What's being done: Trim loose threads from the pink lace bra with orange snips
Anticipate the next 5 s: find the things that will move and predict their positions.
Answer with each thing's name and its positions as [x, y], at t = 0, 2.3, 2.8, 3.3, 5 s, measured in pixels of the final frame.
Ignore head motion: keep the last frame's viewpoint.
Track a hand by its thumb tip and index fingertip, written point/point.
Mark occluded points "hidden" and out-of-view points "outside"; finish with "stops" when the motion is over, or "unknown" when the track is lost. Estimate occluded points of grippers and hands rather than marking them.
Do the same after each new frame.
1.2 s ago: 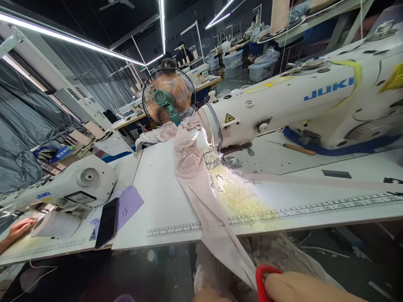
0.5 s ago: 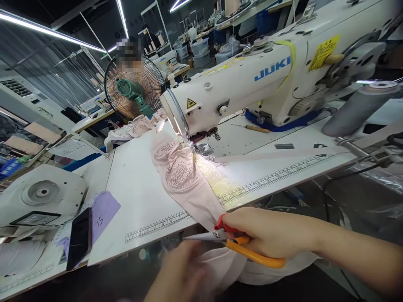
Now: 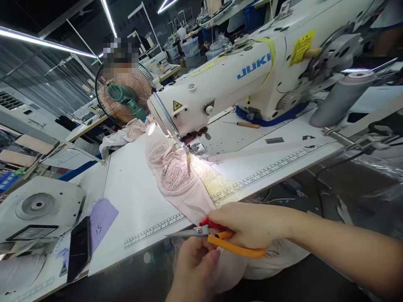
orange and red handled scissors: [217, 236] hidden hidden [241, 256] hidden
pink lace bra: [233, 268] [216, 273] [214, 279] [221, 280] [243, 264]
left hand: [216, 250]/[215, 252] [206, 245]/[204, 255] [208, 243]/[204, 258] [214, 255]/[212, 262] [226, 264]/[230, 257]

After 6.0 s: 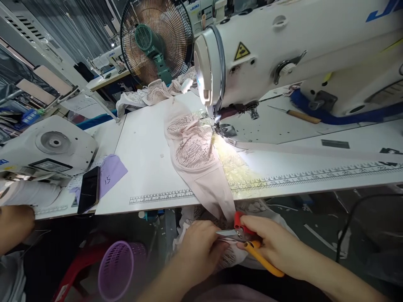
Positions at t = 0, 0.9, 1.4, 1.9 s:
pink lace bra: [232, 254] [219, 249] [221, 255] [251, 260]
left hand: [222, 240]/[224, 241] [195, 235]/[201, 234] [202, 234]/[200, 220] [236, 234]/[242, 221]

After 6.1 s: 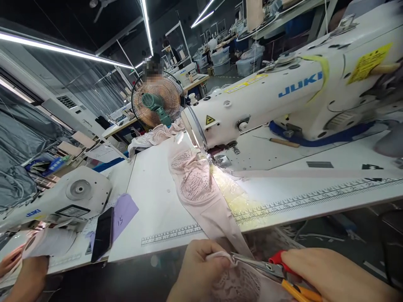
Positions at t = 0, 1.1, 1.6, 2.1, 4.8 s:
pink lace bra: [239, 284] [243, 285] [240, 287] [242, 292] [235, 290]
left hand: [231, 259]/[230, 265] [236, 263]/[233, 271] [235, 266]/[233, 270] [240, 274]/[234, 278] [238, 267]/[240, 269]

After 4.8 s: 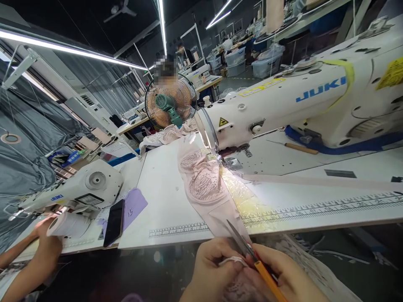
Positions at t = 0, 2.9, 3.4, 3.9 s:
pink lace bra: [239, 285] [230, 295] outside [261, 298]
left hand: [244, 264]/[246, 267] [226, 255]/[224, 257] [218, 292]/[223, 276] [171, 266]/[169, 242]

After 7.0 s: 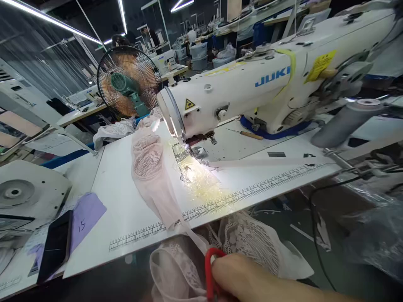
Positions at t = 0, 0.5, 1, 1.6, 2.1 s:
orange and red handled scissors: [212, 273] [223, 292] [240, 288] [232, 262] [219, 254]
pink lace bra: [178, 273] [194, 288] outside outside [227, 301]
right hand: outside outside [260, 296]/[252, 285] [241, 270]/[243, 265] [226, 269]/[232, 257]

